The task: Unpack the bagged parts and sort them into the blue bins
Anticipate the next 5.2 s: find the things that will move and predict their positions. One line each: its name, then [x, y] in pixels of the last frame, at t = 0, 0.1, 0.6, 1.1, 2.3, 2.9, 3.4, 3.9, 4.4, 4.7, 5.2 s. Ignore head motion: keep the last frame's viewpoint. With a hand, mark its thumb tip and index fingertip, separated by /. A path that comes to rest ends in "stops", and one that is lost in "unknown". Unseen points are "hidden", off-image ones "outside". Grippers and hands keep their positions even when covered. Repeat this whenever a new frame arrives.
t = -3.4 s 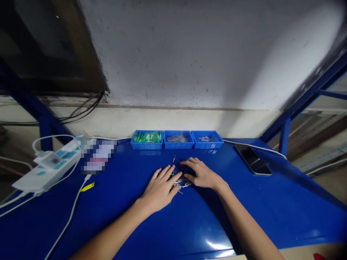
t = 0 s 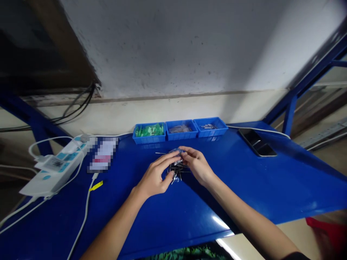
small clear plastic bag: [178, 153] [181, 149] [171, 156] [171, 156] hidden hidden hidden hidden hidden hidden hidden
silver metal pin: hidden hidden hidden hidden [159, 172] [171, 160] [170, 158] hidden hidden hidden hidden
left hand: [173, 171]/[182, 159] [173, 166]/[179, 157] [165, 157]/[167, 155] [169, 161]/[172, 158] [160, 156]/[160, 158] [166, 157]/[166, 165] [166, 158]/[166, 164] [156, 159]/[161, 160] [160, 160]/[162, 162] [164, 157]/[164, 160] [167, 158]/[168, 161]
right hand: [181, 153]/[179, 148] [186, 151]/[184, 145] [182, 159]/[175, 158] [179, 160]/[176, 158] [185, 142]/[185, 134] [175, 160]/[173, 161] [176, 160]/[173, 160] [220, 128]/[227, 120] [183, 153]/[184, 141] [176, 159]/[173, 152] [176, 159]/[175, 160]

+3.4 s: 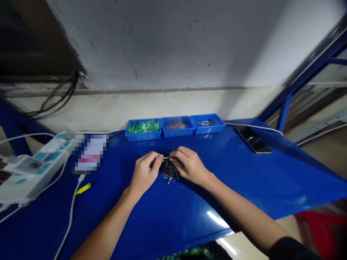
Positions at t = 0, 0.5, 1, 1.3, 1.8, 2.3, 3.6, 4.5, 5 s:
left hand: [162, 157]/[162, 163] [151, 158]/[156, 159] [155, 159]/[157, 161] [159, 155]/[159, 159] [163, 157]/[163, 161] [158, 165]/[156, 166] [162, 156]/[161, 165] [149, 167]/[154, 161] [154, 162]/[153, 165]
right hand: [172, 159]/[170, 159] [220, 124]/[226, 116] [180, 151]/[181, 138] [172, 158]/[170, 151] [172, 158]/[171, 158] [219, 124]/[229, 117] [172, 164]/[169, 158] [172, 159]/[170, 154] [172, 159]/[170, 155]

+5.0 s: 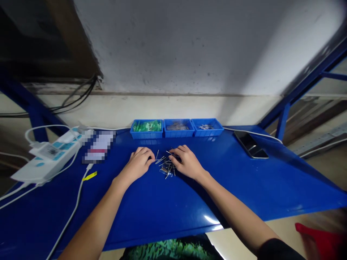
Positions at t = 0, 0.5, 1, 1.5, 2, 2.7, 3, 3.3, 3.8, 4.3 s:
silver metal pin: [157, 155] [164, 157] [164, 157] [190, 137] hidden hidden hidden hidden hidden hidden
silver metal pin: hidden hidden hidden [150, 170] [164, 162] [165, 160] [166, 154] hidden hidden hidden
silver metal pin: hidden hidden hidden hidden hidden hidden hidden [158, 165] [163, 158] [165, 158]
left hand: [154, 159]/[153, 161] [155, 156]/[161, 153] [158, 155]/[159, 159] [145, 174]/[141, 168] [159, 160]/[158, 164] [160, 158]/[161, 159] [158, 156]/[162, 156] [156, 161]/[160, 160] [159, 157]/[157, 162] [161, 158]/[162, 157]
right hand: [170, 157]/[169, 154] [168, 160]/[166, 158] [167, 160]/[167, 158] [195, 141]/[193, 141] [172, 158]/[170, 151] [168, 160]/[168, 161] [172, 155]/[174, 159] [211, 130]/[217, 131] [168, 162]/[167, 155] [170, 159]/[169, 161]

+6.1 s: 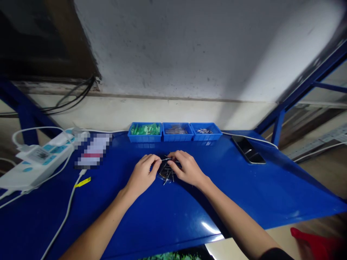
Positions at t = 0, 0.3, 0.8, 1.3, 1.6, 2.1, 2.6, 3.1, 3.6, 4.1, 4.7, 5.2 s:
silver metal pin: [165, 160] [166, 160] [175, 147] [237, 152] [232, 148] [225, 141] hidden hidden hidden hidden hidden hidden
silver metal pin: hidden hidden hidden hidden hidden hidden [163, 161] [165, 162] [205, 127] hidden hidden hidden
silver metal pin: hidden hidden hidden hidden hidden hidden hidden hidden hidden [161, 162] [164, 161] [209, 129]
left hand: [159, 160]/[160, 165] [160, 161]/[161, 160] [163, 163]/[161, 165] [155, 166]/[156, 169] [157, 167]/[158, 168] [156, 163]/[157, 165] [158, 160]/[160, 163] [160, 162]/[160, 164] [157, 172]/[157, 173] [155, 160]/[154, 168] [159, 161]/[159, 164] [161, 177]/[159, 178]
right hand: [170, 162]/[169, 159] [171, 160]/[170, 162] [181, 150]/[181, 150] [186, 145]/[189, 142] [233, 151]/[234, 150] [228, 147]/[223, 140] [183, 148]/[181, 142] [169, 162]/[168, 165] [206, 132]/[208, 130] [168, 163]/[168, 161] [169, 163]/[168, 163] [213, 134]/[211, 132]

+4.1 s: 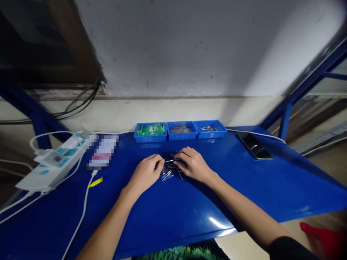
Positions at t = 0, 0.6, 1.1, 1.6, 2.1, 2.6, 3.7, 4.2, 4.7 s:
silver metal pin: [169, 161] [171, 160] [215, 127] hidden hidden hidden hidden hidden hidden
left hand: [163, 160]/[162, 167] [166, 160]/[166, 163] [169, 176]/[167, 177] [163, 173]/[164, 176] [168, 166]/[168, 170] [168, 163]/[170, 164] [166, 160]/[168, 166] [166, 169]/[166, 171] [164, 164]/[164, 166]
right hand: [175, 162]/[174, 160] [177, 162]/[175, 162] [219, 132]/[216, 130] [194, 145]/[195, 141] [175, 167]/[172, 166] [177, 161]/[177, 164] [180, 161]/[178, 162] [203, 141]/[208, 133] [185, 152]/[185, 142]

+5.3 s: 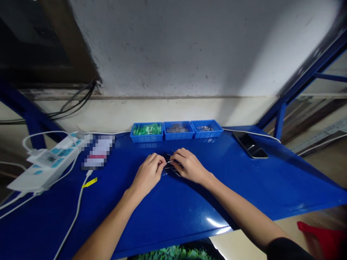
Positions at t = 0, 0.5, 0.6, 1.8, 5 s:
left hand: [164, 163]/[165, 165] [164, 161]/[165, 163] [165, 162]/[166, 164] [164, 160]/[165, 162] [156, 146]/[167, 152]
right hand: [172, 162]/[171, 162] [173, 162]/[171, 161] [173, 161]/[171, 161] [173, 161]/[171, 161] [163, 171]/[163, 161]

